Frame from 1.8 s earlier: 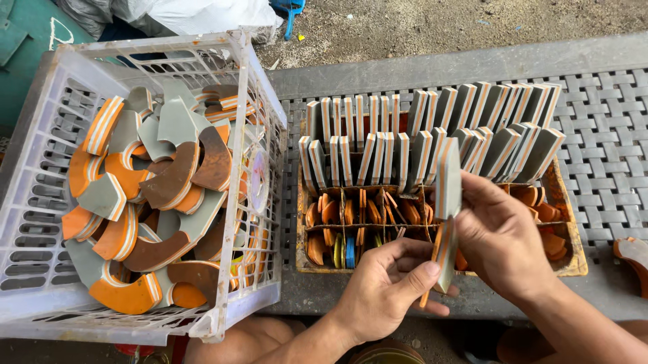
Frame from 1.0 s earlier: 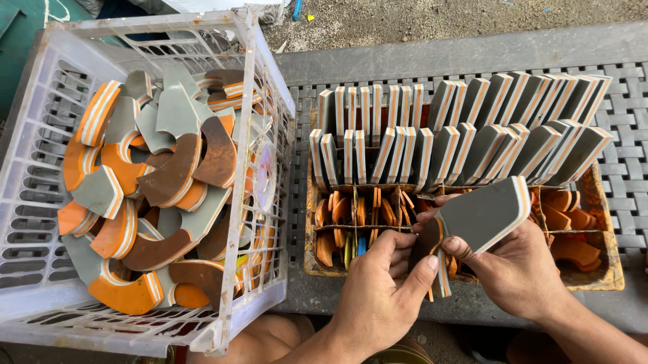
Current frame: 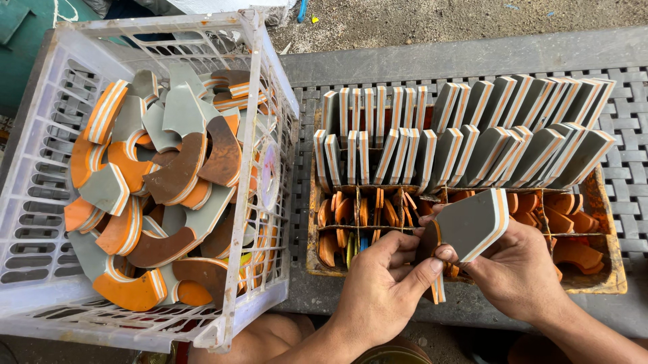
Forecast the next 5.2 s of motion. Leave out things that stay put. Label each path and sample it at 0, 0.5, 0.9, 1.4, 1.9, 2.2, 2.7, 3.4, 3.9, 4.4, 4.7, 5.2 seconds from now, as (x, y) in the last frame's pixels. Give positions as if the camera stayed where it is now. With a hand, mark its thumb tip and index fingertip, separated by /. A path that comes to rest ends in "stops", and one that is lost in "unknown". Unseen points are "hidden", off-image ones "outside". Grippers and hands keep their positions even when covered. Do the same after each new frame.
grey layered pistol-shaped blank: (458, 235) (465, 226) (466, 224) (467, 222) (450, 215) (452, 225) (464, 217) (459, 216) (476, 252) (463, 242) (511, 256) (491, 250)
brown and orange curved grip piece: (428, 246) (439, 244) (440, 247) (437, 245) (419, 247) (419, 253) hidden hidden hidden hidden (448, 284) (461, 280)
left hand: (437, 262)/(431, 250) (444, 272)/(440, 241) (445, 274)/(441, 237) (444, 271)/(440, 236) (434, 272)/(426, 248) (428, 273)/(426, 253) (476, 313)/(456, 257) (473, 302)/(461, 263) (466, 288)/(450, 244) (443, 270)/(441, 262) (425, 252)/(473, 285) (466, 298)/(476, 292)
right hand: (445, 249)/(438, 221) (453, 245)/(447, 219) (456, 244)/(452, 223) (450, 243)/(447, 220) (453, 243)/(451, 217) (453, 249)/(452, 220) (483, 245)/(478, 229) (469, 244)/(471, 229) (471, 275)/(477, 241) (463, 262)/(478, 221) (542, 303)/(495, 188) (456, 266)/(446, 242)

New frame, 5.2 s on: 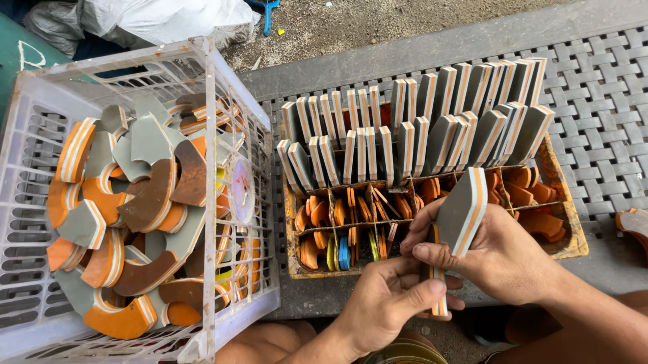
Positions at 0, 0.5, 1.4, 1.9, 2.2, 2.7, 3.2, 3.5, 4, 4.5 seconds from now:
grey layered pistol-shaped blank: (454, 233) (440, 242) (371, 214) (363, 228) (360, 226) (382, 224) (393, 221) (392, 224) (409, 234) (410, 233)
brown and orange curved grip piece: (430, 265) (428, 270) (375, 251) (367, 259) (363, 256) (382, 258) (394, 266) (400, 263) (410, 278) (412, 276)
brown and orange curved grip piece: hidden hidden hidden hidden hidden hidden (583, 217) (485, 228) (428, 268) (426, 268)
left hand: (435, 281)/(449, 274) (433, 282)/(448, 282) (380, 238)/(394, 223) (373, 248)/(384, 229) (373, 246)/(384, 227) (387, 246)/(399, 231) (395, 245)/(412, 241) (400, 247)/(419, 242) (413, 258)/(425, 241) (414, 258)/(423, 241)
right hand: (422, 252)/(413, 231) (412, 259)/(411, 245) (553, 222)/(535, 203) (576, 220)/(544, 200) (563, 228)/(526, 206) (560, 234)/(529, 206) (601, 187)/(598, 175) (478, 225)/(477, 192) (427, 253)/(423, 228) (422, 250)/(422, 231)

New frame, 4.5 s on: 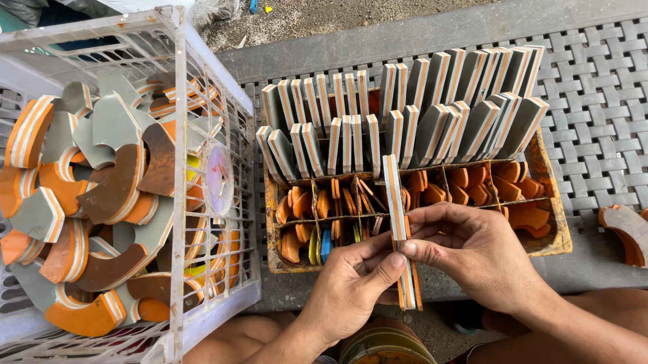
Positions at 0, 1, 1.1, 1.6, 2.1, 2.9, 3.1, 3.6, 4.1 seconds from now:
grey layered pistol-shaped blank: (398, 227) (402, 230) (403, 230) (401, 243) (403, 220) (415, 218) (410, 208) (421, 219) (410, 216)
brown and orange curved grip piece: (413, 265) (413, 273) (414, 273) (409, 283) (412, 267) (407, 266) (402, 256) (410, 252) (405, 252)
left hand: (401, 255)/(411, 236) (410, 271)/(414, 236) (410, 272)/(414, 235) (405, 293)/(411, 230) (406, 285)/(412, 276) (421, 305)/(409, 271) (412, 287)/(393, 237) (404, 273)/(393, 263) (409, 274)/(393, 263)
right hand: (409, 245)/(410, 226) (409, 248)/(406, 225) (408, 249)/(405, 224) (422, 255)/(402, 232) (432, 251)/(424, 236) (421, 252)/(441, 250) (419, 250)/(428, 230) (428, 245)/(420, 210) (420, 245)/(411, 221)

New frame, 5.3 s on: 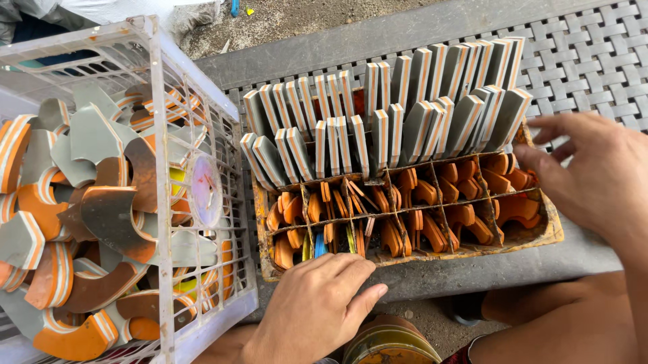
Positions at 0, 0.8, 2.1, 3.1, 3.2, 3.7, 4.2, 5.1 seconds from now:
grey layered pistol-shaped blank: (509, 119) (553, 79) (387, 212) (362, 204) (362, 204) (368, 204) (379, 214) (432, 224)
orange curved grip piece: hidden hidden hidden hidden hidden (534, 203) (450, 263) (360, 235)
left hand: (382, 293)/(368, 272) (388, 293)/(376, 273) (391, 280)/(378, 238) (342, 240)/(361, 221) (341, 239)/(362, 222) (347, 241)/(367, 226) (369, 255)/(376, 231) (396, 321)/(396, 248)
right hand: (525, 151)/(535, 126) (539, 107)/(557, 77) (530, 218)/(540, 195) (534, 222)/(504, 211) (524, 224)/(504, 213) (562, 185)/(562, 179) (450, 234)/(448, 231) (469, 237)/(405, 207)

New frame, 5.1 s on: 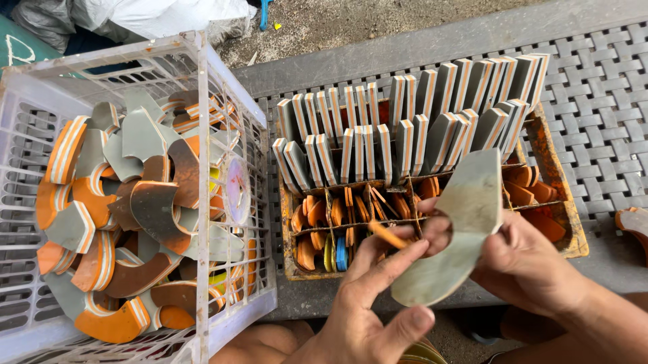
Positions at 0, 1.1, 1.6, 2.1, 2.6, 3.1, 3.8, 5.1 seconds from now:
grey layered pistol-shaped blank: (461, 227) (455, 206) (450, 207) (438, 213) (413, 190) (434, 240) (396, 221) (406, 255)
orange curved grip piece: (388, 236) (442, 255) (441, 251) (431, 250) (414, 240) (442, 290) (415, 262) (428, 272)
left hand: (423, 319)/(422, 251) (422, 292)/(428, 256) (423, 285)/(431, 257) (416, 279)/(424, 251) (385, 245)/(388, 217) (439, 284)/(449, 266) (414, 262)/(433, 251) (428, 305)/(444, 287)
right hand: (496, 243)/(429, 213) (468, 244)/(458, 210) (467, 251)/(450, 210) (448, 250)/(439, 215) (440, 277)/(435, 248) (435, 259)/(420, 234) (420, 322)/(406, 211) (425, 281)/(425, 255)

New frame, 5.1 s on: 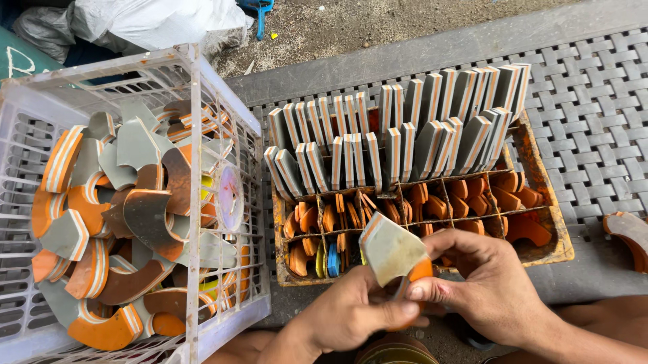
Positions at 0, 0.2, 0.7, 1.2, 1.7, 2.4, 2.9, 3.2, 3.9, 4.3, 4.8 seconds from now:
grey layered pistol-shaped blank: (397, 261) (406, 236) (419, 246) (425, 233) (441, 241) (425, 229) (459, 206) outside outside (543, 181) (452, 228)
orange curved grip piece: (418, 278) (418, 274) (422, 298) (419, 282) (435, 292) (418, 269) (449, 249) (595, 195) outside (526, 254) hidden
orange curved grip piece: hidden hidden hidden hidden hidden hidden hidden hidden hidden (435, 247) (396, 259)
left hand: (417, 311)/(434, 292) (421, 290)/(411, 278) (421, 308)/(421, 296) (436, 322)/(411, 281) (433, 330)/(414, 284) (424, 293)/(410, 286) (457, 305)/(430, 248) (504, 251)/(496, 233) (575, 231)/(558, 219) (452, 239)/(437, 231) (431, 277)/(397, 245)
right hand: (415, 287)/(416, 261) (417, 270)/(423, 249) (434, 277)/(422, 247) (440, 265)/(451, 252) (471, 275)/(447, 231) (438, 249)/(423, 230) (462, 220)/(449, 183) (629, 150)/(632, 112) outside (514, 207)/(488, 177) (424, 250)/(416, 223)

